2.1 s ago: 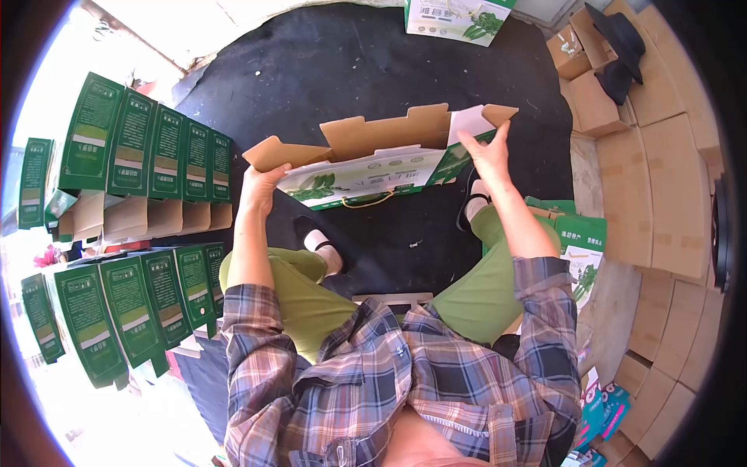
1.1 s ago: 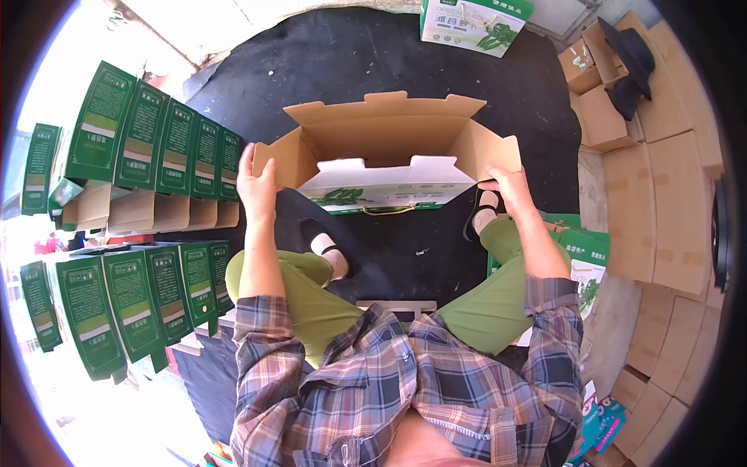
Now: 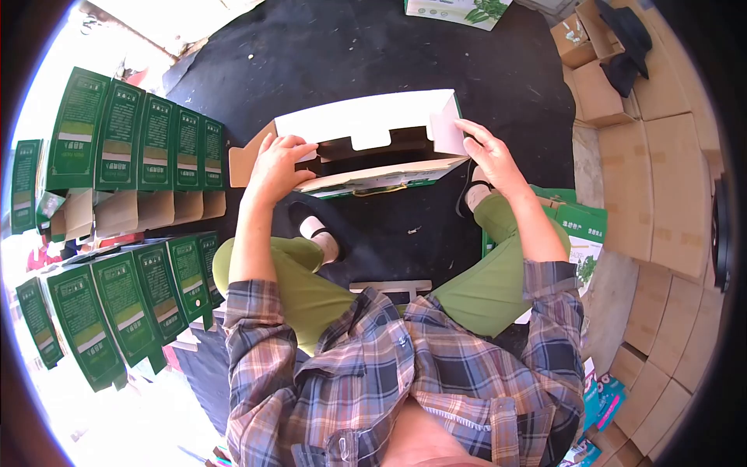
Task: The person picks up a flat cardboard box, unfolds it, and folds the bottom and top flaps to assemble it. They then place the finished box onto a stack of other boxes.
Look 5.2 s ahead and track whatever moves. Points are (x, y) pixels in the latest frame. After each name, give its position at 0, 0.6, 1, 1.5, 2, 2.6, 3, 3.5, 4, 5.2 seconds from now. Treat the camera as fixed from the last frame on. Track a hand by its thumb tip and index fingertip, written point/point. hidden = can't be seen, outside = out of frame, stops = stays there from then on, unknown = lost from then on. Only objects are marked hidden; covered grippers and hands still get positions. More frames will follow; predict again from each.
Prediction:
green and white radish gift box: (368, 142) (364, 147) (365, 145) (370, 147) (374, 180) (381, 125) (385, 150) (388, 154) (383, 154) (382, 154)
left hand: (308, 171)/(312, 143) (282, 171)/(263, 127) (320, 156)/(310, 128) (339, 181)/(335, 153) (272, 146)/(273, 147) (279, 149)/(281, 138) (296, 163)/(304, 163) (309, 165)/(303, 145) (324, 178)/(315, 152) (342, 190)/(348, 152)
right hand: (464, 139)/(459, 117) (448, 137)/(442, 127) (437, 151)/(437, 122) (441, 169)/(433, 145) (467, 141)/(464, 146) (491, 123)/(478, 130) (467, 162)/(462, 161) (466, 154)/(463, 140) (460, 138)/(455, 137) (449, 176)/(440, 147)

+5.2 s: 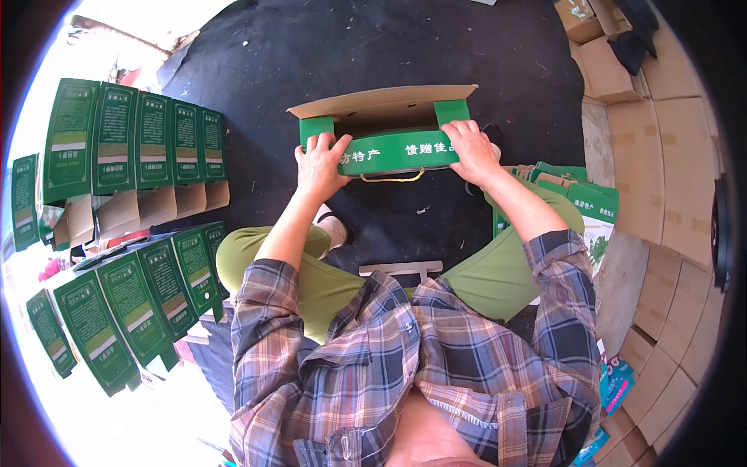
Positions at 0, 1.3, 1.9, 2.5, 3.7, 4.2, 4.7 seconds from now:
green and white radish gift box: (385, 134) (303, 102) (43, 325) (62, 319) (54, 380) stops
green and white radish gift box: (595, 226) (595, 226) (595, 226) (595, 226) (595, 226) (581, 249) (593, 260)
left hand: (345, 173)/(349, 134) (253, 166)/(249, 138) unknown
right hand: (457, 155)/(446, 124) (535, 124)/(535, 105) (523, 110)/(522, 97) (571, 154)/(572, 144) (511, 246)/(511, 243) (514, 252)/(509, 244) (549, 274)/(543, 265)

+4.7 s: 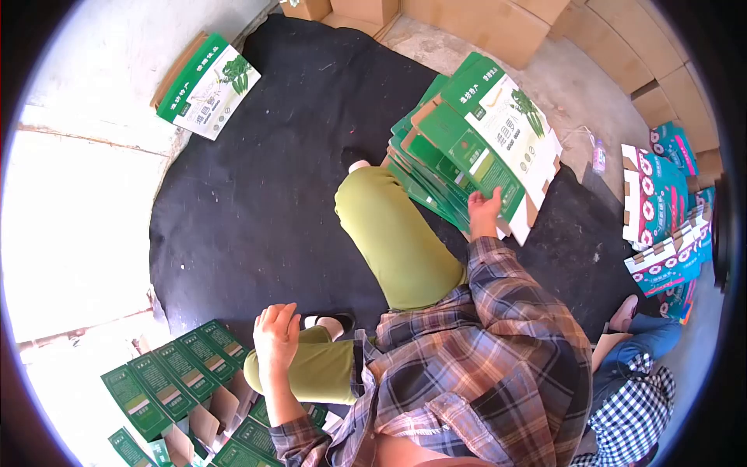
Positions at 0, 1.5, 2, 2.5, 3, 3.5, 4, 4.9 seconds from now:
green and white radish gift box: (496, 140) (190, 303) (217, 285) (217, 275) (208, 283) (208, 297) (220, 282) (216, 289)
left hand: (298, 315)/(293, 303) (173, 360)/(172, 339) (187, 332)/(190, 324) (192, 340)/(184, 331) (197, 325)/(197, 316) (207, 321)/(200, 319) (232, 309)/(202, 312) (241, 307)/(220, 298)
right hand: (501, 183)/(490, 182) (247, 157)/(237, 154) (235, 163)/(258, 91) (242, 144)/(280, 87) (246, 179)/(240, 160) (259, 191)/(259, 189) (266, 179)/(249, 164) (251, 218)/(222, 205)

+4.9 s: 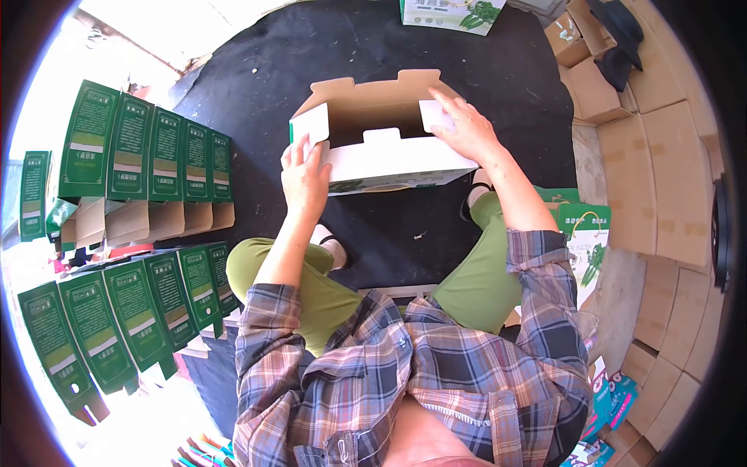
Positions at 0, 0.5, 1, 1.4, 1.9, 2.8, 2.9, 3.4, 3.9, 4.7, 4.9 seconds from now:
green and white radish gift box: (383, 138) (382, 153) (387, 165) (390, 170) (390, 196) (389, 158) (388, 162) stops
left hand: (326, 166)/(320, 138) (328, 169)/(329, 160) (328, 158)/(310, 130) (342, 167)/(321, 137) (291, 148)/(299, 164) (307, 176)/(314, 177) (311, 179)/(315, 181) (315, 167)/(309, 162) (321, 169)/(313, 141) (336, 180)/(321, 150) (332, 178)/(326, 154)
right hand: (439, 125)/(433, 88) (446, 114)/(451, 106) (439, 155)/(447, 113) (437, 155)/(447, 121) (468, 141)/(462, 163) (467, 168)/(463, 164) (467, 171)/(463, 166) (472, 161)/(467, 147) (469, 155)/(461, 133) (455, 153)/(455, 140) (453, 173)/(454, 146)

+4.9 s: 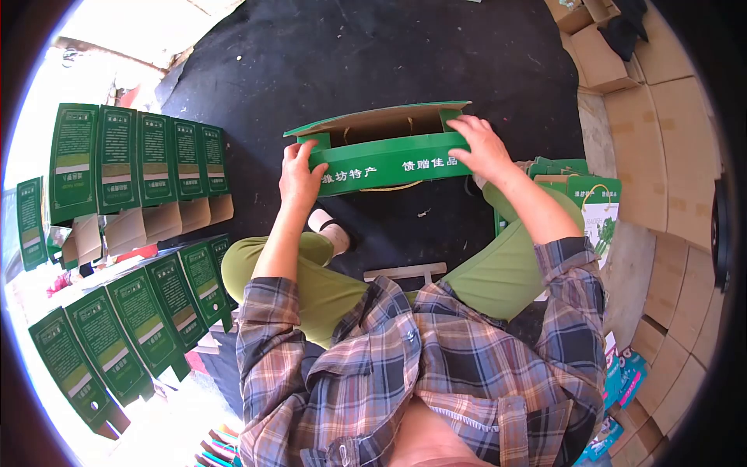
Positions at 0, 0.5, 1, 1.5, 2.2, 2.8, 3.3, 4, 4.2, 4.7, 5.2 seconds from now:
green and white radish gift box: (385, 147) (384, 149) (383, 150) (382, 151) (335, 116) (27, 154) (30, 169) (34, 164) (38, 162) (25, 174) (25, 174)
left hand: (323, 163)/(315, 139) (345, 191)/(343, 151) (344, 192)/(345, 150) (347, 197)/(343, 152) (297, 156)/(302, 145) unknown
right hand: (454, 149)/(453, 120) (454, 173)/(441, 132) (454, 173)/(438, 135) (452, 167)/(431, 129) (499, 135)/(493, 111) (486, 136)/(480, 118) (472, 133)/(469, 117) (453, 129)/(450, 113) (457, 132)/(455, 116) (475, 126)/(472, 107) (589, 189)/(587, 182)

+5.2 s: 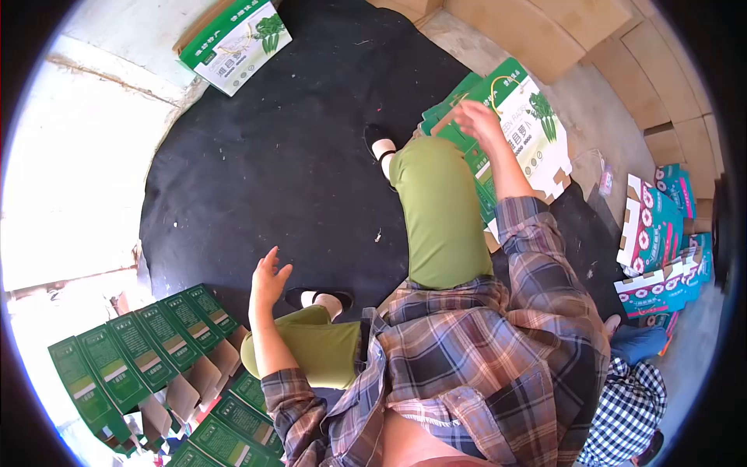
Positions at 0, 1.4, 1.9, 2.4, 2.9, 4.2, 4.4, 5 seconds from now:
green and white radish gift box: (523, 134) (538, 103) (346, 12) (235, 205) (243, 215) (261, 208) (263, 205) (265, 213)
left hand: (289, 265)/(275, 244) (293, 268)/(279, 249) (257, 258)/(246, 245) (157, 319)/(164, 293) (180, 295)/(180, 286) (203, 274)/(201, 267) (201, 275)/(198, 268) (203, 285)/(178, 286)
right hand: (464, 103)/(459, 98) (548, 120)/(548, 119) (424, 23)/(420, 17) (310, 94)/(300, 92) (300, 85)/(297, 71) (288, 140)/(301, 99) (307, 126)/(314, 114) (324, 140)/(325, 132)

